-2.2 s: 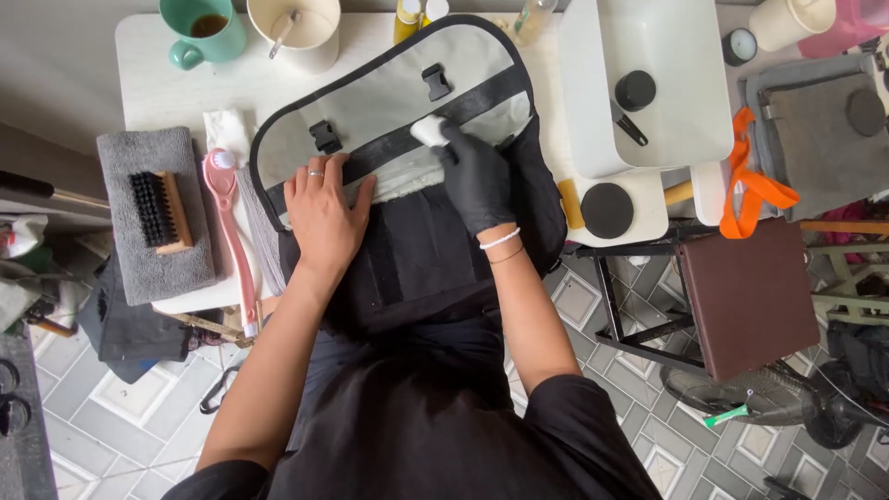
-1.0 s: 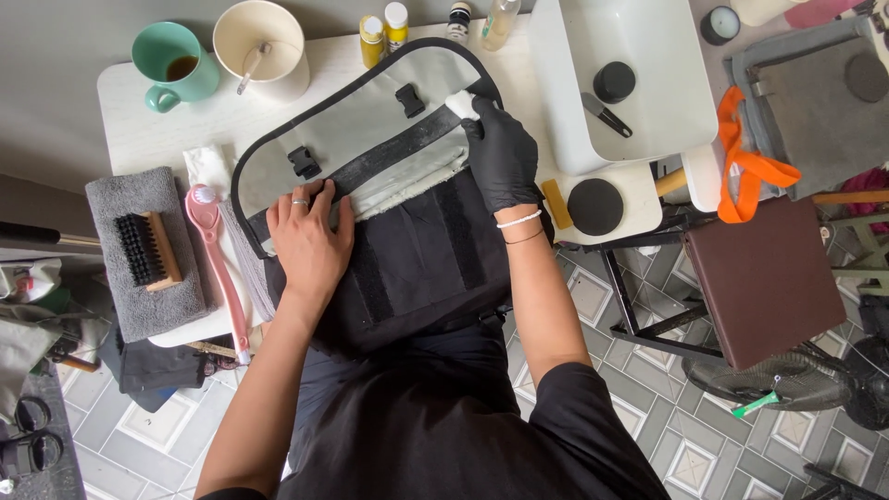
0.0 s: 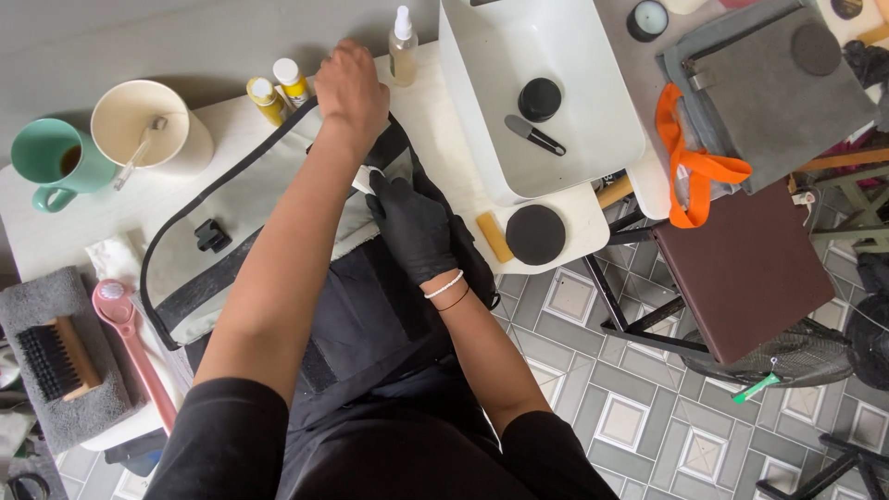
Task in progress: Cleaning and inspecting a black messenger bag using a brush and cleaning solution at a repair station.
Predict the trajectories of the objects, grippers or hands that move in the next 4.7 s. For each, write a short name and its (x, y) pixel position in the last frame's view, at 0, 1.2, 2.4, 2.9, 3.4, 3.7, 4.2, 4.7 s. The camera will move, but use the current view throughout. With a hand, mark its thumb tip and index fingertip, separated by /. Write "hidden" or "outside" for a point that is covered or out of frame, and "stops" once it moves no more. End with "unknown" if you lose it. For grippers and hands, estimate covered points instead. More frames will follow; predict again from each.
left hand: (371, 87)/(350, 64) (278, 262)/(266, 247) stops
right hand: (375, 197)/(374, 175) (378, 177)/(384, 165) (360, 192)/(371, 174) (358, 196)/(370, 176) stops

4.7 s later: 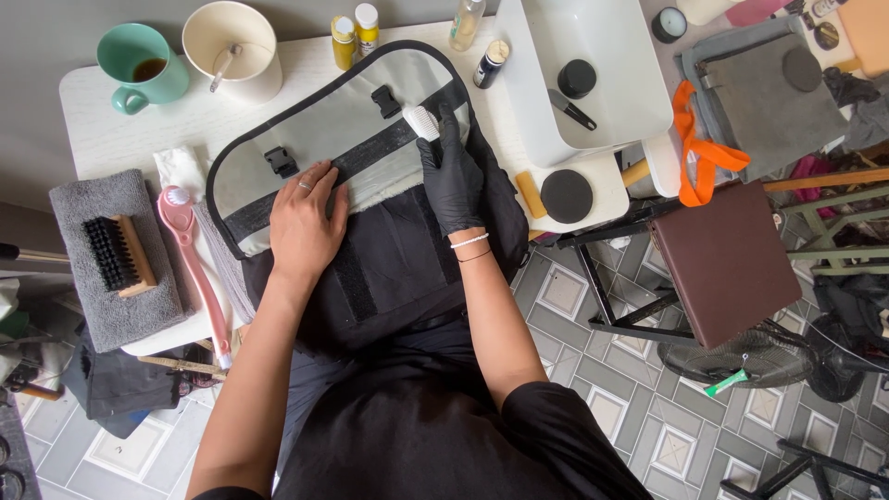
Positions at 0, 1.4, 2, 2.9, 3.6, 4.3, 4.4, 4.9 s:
small white cleaning brush: (422, 122) (405, 129) (412, 126) (431, 115) stops
right hand: (417, 137)/(443, 107) (404, 138)/(410, 120) (417, 139)/(422, 122) (435, 126)/(439, 106) stops

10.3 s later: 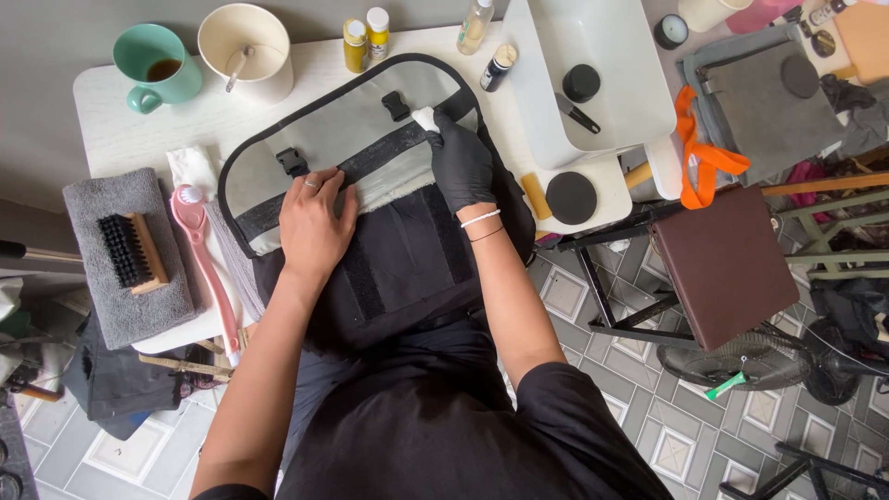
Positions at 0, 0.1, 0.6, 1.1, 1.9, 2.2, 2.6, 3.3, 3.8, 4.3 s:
small white cleaning brush: (426, 119) (427, 119) (426, 120) (425, 121) (439, 111) (424, 125) (415, 133) (422, 130) (389, 144) (346, 163)
left hand: (349, 186)/(342, 176) (350, 186)/(343, 177) (349, 186)/(343, 175) (344, 207)/(332, 187) (342, 208)/(330, 188) (341, 207)/(330, 188) (341, 206)/(330, 188) (339, 205)/(329, 188) (339, 206)/(330, 192) (340, 207)/(329, 197)
right hand: (429, 129)/(434, 112) (429, 130)/(436, 113) (431, 137)/(439, 112) (429, 140)/(438, 113) (438, 123)/(447, 101) (424, 133)/(430, 114) (415, 142)/(421, 124) (426, 143)/(430, 123) (396, 158)/(398, 138) (355, 172)/(355, 152)

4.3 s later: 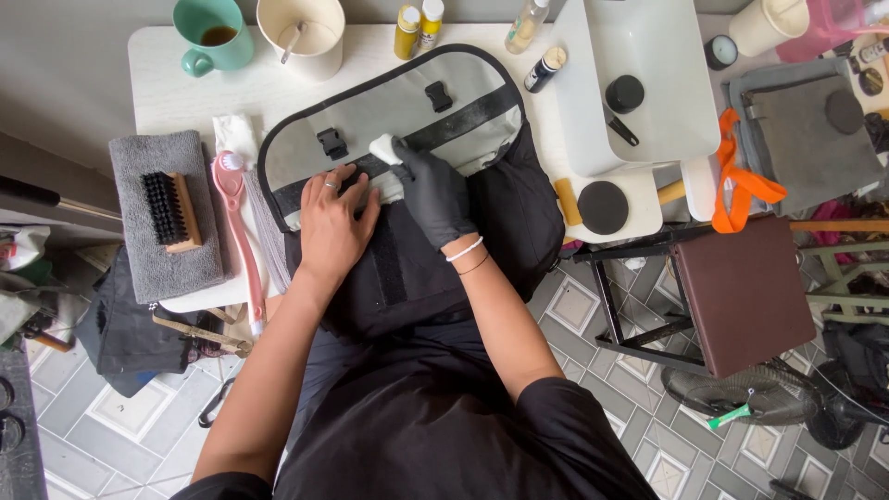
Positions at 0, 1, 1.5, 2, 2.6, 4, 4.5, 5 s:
small white cleaning brush: (385, 149) (370, 155) (368, 165) (365, 166) (368, 147) (392, 176) (486, 113) (443, 129)
left hand: (374, 191)/(365, 180) (367, 187)/(362, 183) (367, 190)/(363, 185) (365, 190)/(339, 193) (372, 195)/(333, 174) (374, 201)/(341, 180) (372, 196)/(340, 169) (377, 199)/(347, 167)
right hand: (393, 158)/(394, 138) (380, 167)/(379, 146) (380, 170)/(375, 154) (372, 177)/(367, 158) (375, 157)/(367, 140) (404, 180)/(392, 162) (491, 132)/(497, 107) (447, 141)/(450, 121)

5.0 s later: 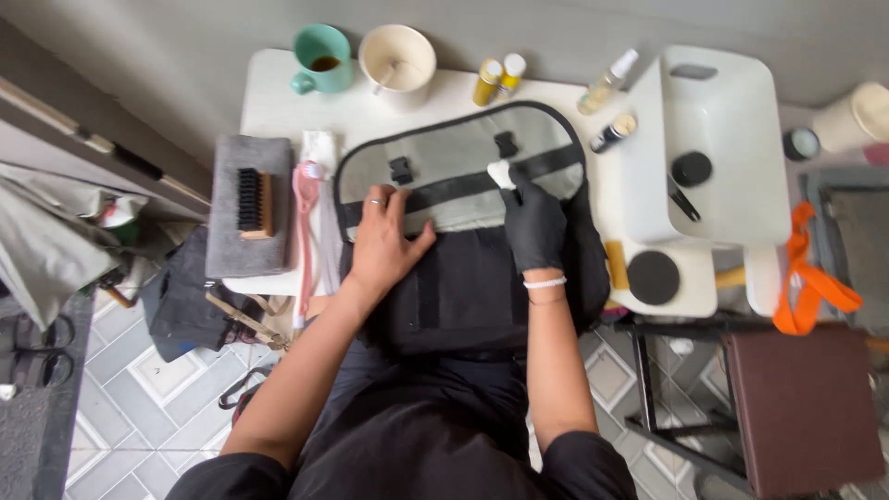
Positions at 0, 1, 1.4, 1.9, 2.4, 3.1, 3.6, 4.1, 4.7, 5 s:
small white cleaning brush: (501, 174) (523, 165) (543, 161) (496, 177) (529, 177) (549, 153) (457, 192) (466, 187) (515, 158) (444, 190)
right hand: (503, 185)/(509, 168) (525, 177)/(534, 159) (544, 175)/(556, 156) (497, 190)/(505, 173) (530, 190)/(538, 176) (548, 164)/(559, 150) (462, 208)/(466, 190) (474, 200)/(477, 182) (516, 176)/(525, 160) (455, 206)/(455, 186)

